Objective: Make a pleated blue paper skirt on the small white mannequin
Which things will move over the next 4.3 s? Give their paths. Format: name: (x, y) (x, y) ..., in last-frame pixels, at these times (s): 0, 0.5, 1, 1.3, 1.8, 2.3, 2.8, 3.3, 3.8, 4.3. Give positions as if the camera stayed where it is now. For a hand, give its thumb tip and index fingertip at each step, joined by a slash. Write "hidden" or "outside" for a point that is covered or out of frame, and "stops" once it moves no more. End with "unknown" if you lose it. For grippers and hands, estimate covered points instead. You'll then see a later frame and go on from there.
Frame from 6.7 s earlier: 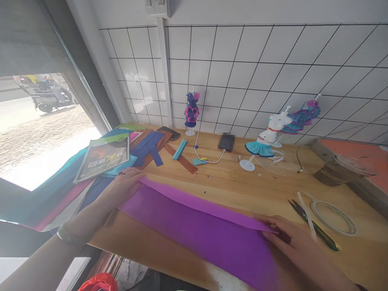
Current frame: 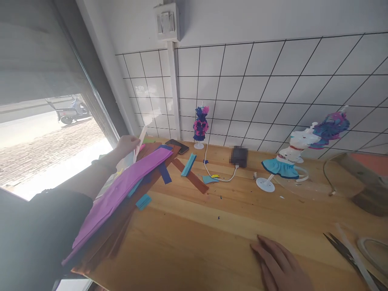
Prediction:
white paper strip: hidden (143, 134) (171, 133) (223, 131) (181, 259) outside (239, 253) (210, 246) (217, 249) (215, 243)
right hand: (264, 265)/(252, 246) (262, 264)/(252, 245) (264, 266)/(253, 247) (269, 260)/(262, 232) outside/(341, 240) outside outside/(381, 290) outside (304, 290)/(281, 278) (296, 275)/(273, 255)

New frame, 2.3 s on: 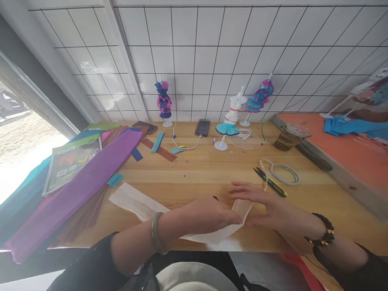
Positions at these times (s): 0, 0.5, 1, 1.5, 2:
white paper strip: (173, 224) (195, 193) (176, 196) (182, 196) (180, 193)
left hand: (229, 222)/(236, 226) (179, 199)/(185, 196) (138, 203)/(149, 199) (171, 209)/(175, 208) (164, 202)/(166, 196)
right hand: (243, 218)/(232, 200) (269, 182)/(267, 185) (254, 201)/(243, 203) (234, 201)/(224, 201) (232, 195)/(221, 189)

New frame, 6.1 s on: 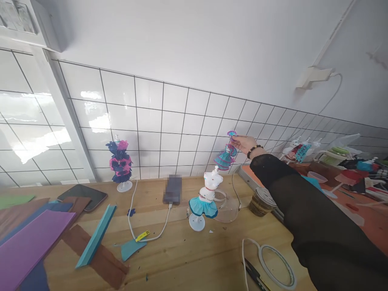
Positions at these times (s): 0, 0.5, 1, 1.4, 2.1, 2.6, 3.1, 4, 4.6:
mannequin in teal and pink dress: (226, 157) (230, 153) (286, 203) hidden outside outside outside outside outside
teal and pink paper rosette: (232, 134) (237, 128) (306, 134) hidden (172, 263) (184, 252) outside outside (169, 274)
right hand: (237, 132)/(234, 132) (239, 128)/(238, 127) (309, 146)/(321, 139) unknown

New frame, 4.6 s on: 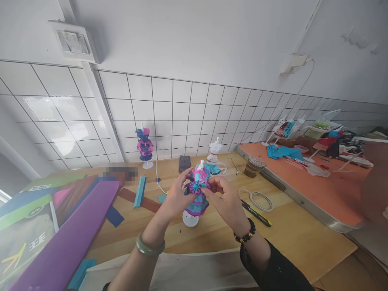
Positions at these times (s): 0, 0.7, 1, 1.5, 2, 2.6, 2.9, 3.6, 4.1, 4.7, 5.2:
right hand: (204, 188)/(207, 184) (204, 188)/(206, 181) (203, 188)/(206, 181) (204, 189)/(207, 182) (204, 190)/(206, 187) (205, 192)/(206, 188) (205, 192)/(206, 188) (204, 191)/(204, 189) (206, 191)/(204, 188) (216, 182)/(212, 179) (206, 166)/(201, 171)

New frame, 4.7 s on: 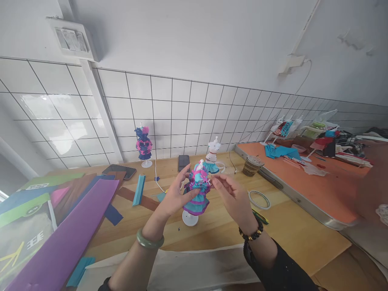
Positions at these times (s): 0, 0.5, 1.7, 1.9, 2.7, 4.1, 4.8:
mannequin in teal and pink dress: (196, 193) (196, 194) (230, 133) (218, 134) (214, 136) stops
left hand: (199, 190)/(191, 165) (199, 195)/(190, 164) (204, 219)/(202, 213) (204, 218)/(202, 210) (205, 217)/(202, 211) (203, 215)/(202, 210) (202, 214)/(201, 210)
right hand: (214, 180)/(210, 178) (205, 164)/(199, 169) (236, 117)/(235, 120) (222, 121)/(223, 123) (218, 123)/(218, 123) (220, 123)/(218, 124) unknown

